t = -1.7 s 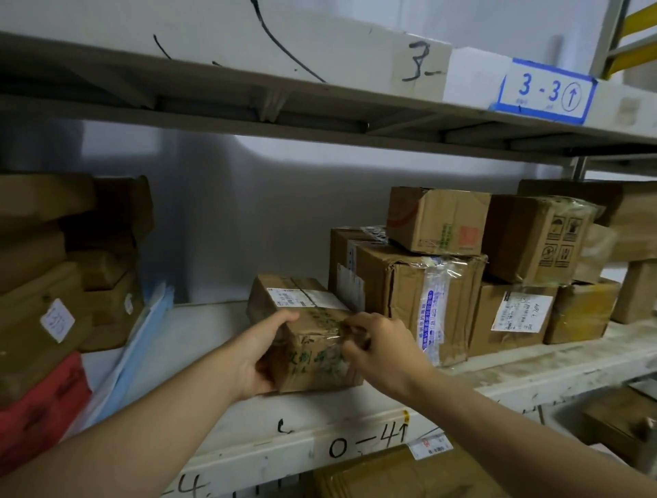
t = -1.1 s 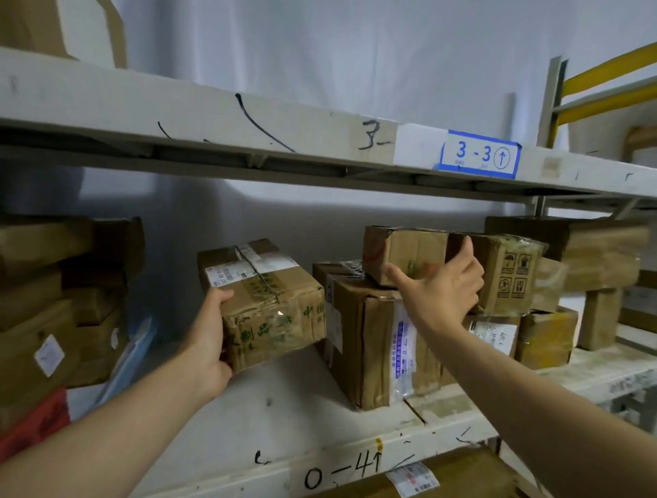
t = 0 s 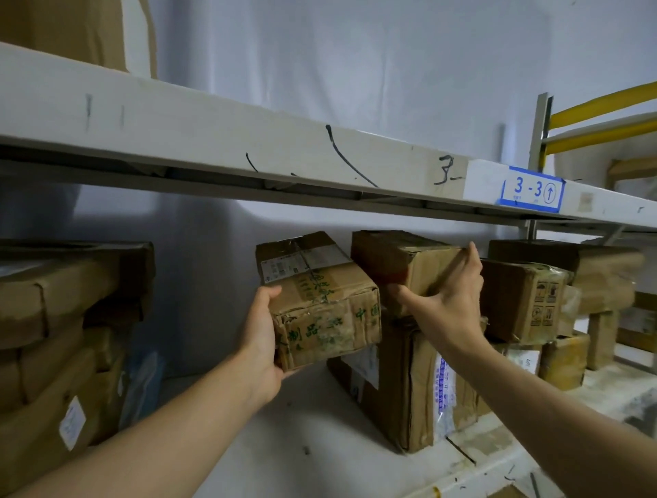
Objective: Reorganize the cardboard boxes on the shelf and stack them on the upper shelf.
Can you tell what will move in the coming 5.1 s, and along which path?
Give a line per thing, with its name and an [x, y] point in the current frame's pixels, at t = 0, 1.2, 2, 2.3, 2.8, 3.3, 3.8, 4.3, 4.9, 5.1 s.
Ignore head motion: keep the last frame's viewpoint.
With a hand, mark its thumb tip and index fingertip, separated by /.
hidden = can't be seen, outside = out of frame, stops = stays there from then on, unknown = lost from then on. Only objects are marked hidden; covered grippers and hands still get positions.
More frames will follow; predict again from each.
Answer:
small taped cardboard box with green characters: [316, 300] outside [536, 64] [363, 26] [284, 45] [260, 54] [220, 66] stops
small cardboard box with red stripe: [411, 269] outside outside outside [455, 21] outside outside outside outside outside
left hand: [285, 285]/[303, 300] outside outside outside outside [266, 18]/outside [166, 18]/outside [127, 4]/outside [146, 11]/outside [237, 61]/outside
right hand: [389, 289]/[467, 239] outside outside outside outside/[539, 19] outside outside outside outside outside

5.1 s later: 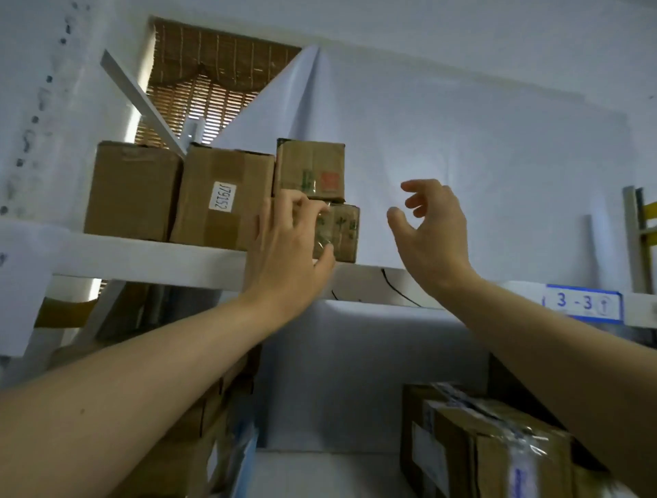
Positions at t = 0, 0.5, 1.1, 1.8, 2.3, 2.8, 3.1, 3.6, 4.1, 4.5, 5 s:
large cardboard box with blue-printed tape: [485, 444] [485, 444] [485, 444] [465, 468] [442, 485] outside outside outside outside outside outside
left hand: [330, 247]/[321, 213] [424, 411]/[418, 386] [430, 448]/[415, 449] [439, 455]/[421, 456] [381, 402]/[360, 430] [364, 405]/[358, 436] [363, 408]/[357, 437] [427, 393]/[408, 417] outside/[608, 447] outside outside
right hand: [392, 204]/[403, 183] [525, 378]/[537, 349] [524, 428]/[531, 469] [520, 431]/[537, 444] [535, 440]/[525, 446] [550, 453]/[571, 452] [546, 450]/[521, 484] [640, 472]/[602, 487] outside outside outside

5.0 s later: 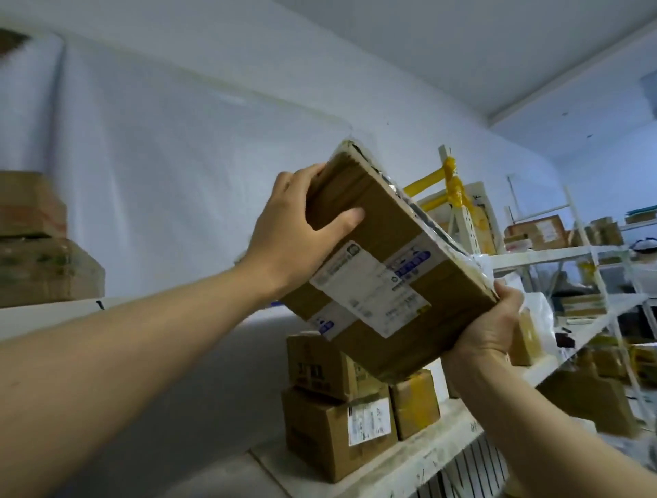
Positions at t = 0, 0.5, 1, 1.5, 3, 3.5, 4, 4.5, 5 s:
large cardboard box with blue-printed tape: [375, 267] [250, 234] [199, 222] [160, 234] [158, 256] stops
cardboard box with black handling symbols: [328, 368] [328, 368] [328, 368] [328, 368] [328, 368] [330, 363] [330, 363] [327, 364] [296, 373]
left hand: [361, 206]/[333, 166] [172, 178]/[151, 164] [136, 250]/[142, 221] [84, 274]/[89, 259] [232, 354]/[229, 348] [299, 394]/[289, 384] [302, 405]/[290, 407] [306, 368]/[293, 392] [290, 354]/[294, 380]
right hand: [493, 276]/[458, 282] [288, 203]/[313, 189] [210, 225]/[238, 186] [164, 266]/[167, 249] [305, 393]/[312, 350] [333, 376]/[371, 334] [327, 361]/[375, 324] [335, 373]/[372, 321] [325, 398]/[346, 331]

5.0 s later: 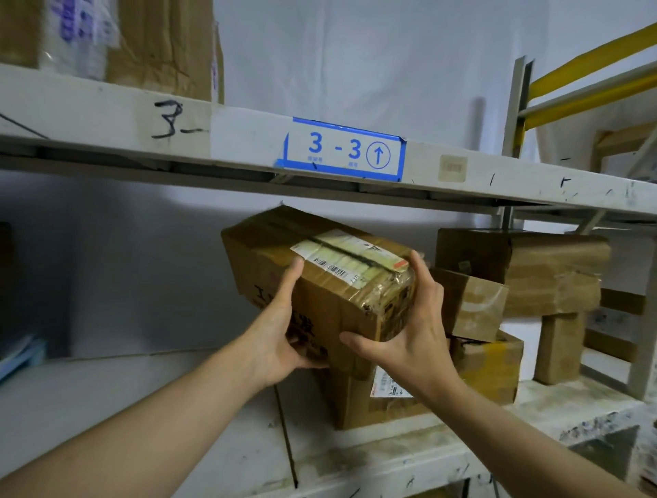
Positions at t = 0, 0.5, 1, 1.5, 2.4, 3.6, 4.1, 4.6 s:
cardboard box with black handling symbols: [316, 287] [278, 282] [242, 317] [249, 353] [206, 309] [194, 324] [217, 356] [218, 369]
cardboard box with handwritten white label: [370, 393] [370, 393] [374, 362] [371, 360] [315, 374] [316, 367] [323, 361] [325, 371]
left hand: [309, 259]/[315, 295] [259, 261]/[270, 287] [207, 286]/[230, 317] [209, 312]/[230, 349] [150, 274]/[186, 308] [136, 295]/[176, 328] [152, 319]/[196, 354] [159, 320]/[189, 365]
right hand: [344, 339]/[410, 249] [343, 323]/[375, 260] [383, 325]/[414, 317] [370, 325]/[416, 330] [286, 300]/[324, 268] [319, 327]/[387, 315] [355, 321]/[391, 344] [330, 302]/[364, 295]

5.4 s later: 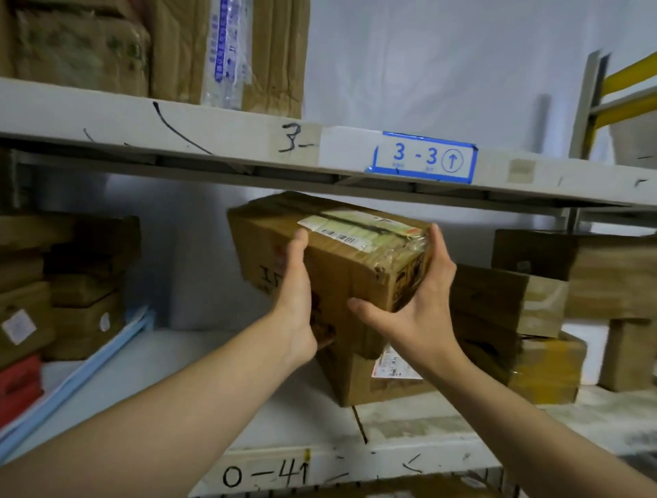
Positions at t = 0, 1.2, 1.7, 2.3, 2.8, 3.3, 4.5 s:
cardboard box with black handling symbols: [331, 269] outside [579, 23] [352, 81] stops
cardboard box with handwritten white label: [375, 372] [375, 372] [375, 372] [375, 372] [375, 372] [375, 372] [370, 317]
left hand: [307, 231]/[318, 270] outside [489, 51]/[476, 51] [303, 99]/[303, 97] [306, 104]/[306, 104] [346, 289]/[320, 296] [329, 284]/[338, 314]
right hand: [352, 299]/[430, 224] outside outside [343, 63]/[408, 35] [382, 82]/[417, 41] [430, 273]/[444, 256] [423, 289]/[414, 309]

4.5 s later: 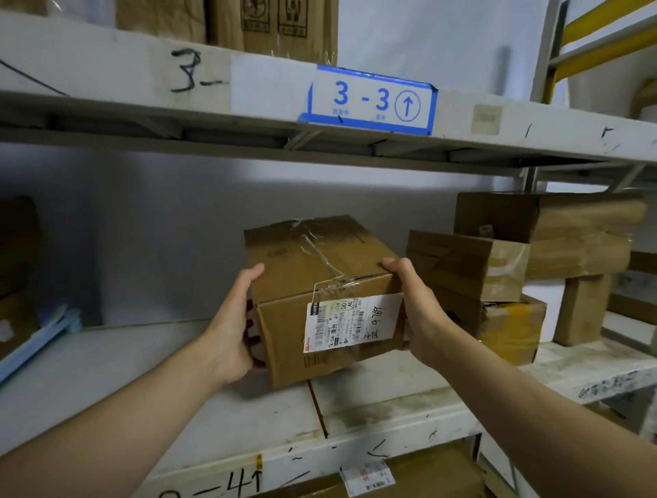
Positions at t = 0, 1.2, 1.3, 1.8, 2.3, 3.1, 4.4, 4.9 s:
cardboard box with handwritten white label: [326, 298] outside outside outside outside [423, 27] [420, 63] [420, 63]
left hand: [273, 266]/[289, 298] outside/[582, 290] outside/[614, 252] outside outside [369, 42]/[367, 27] [438, 285]/[425, 277] [446, 279]/[429, 287]
right hand: [382, 263]/[375, 285] outside outside outside outside [471, 64]/[459, 74] [505, 264]/[554, 249] [467, 263]/[526, 232]

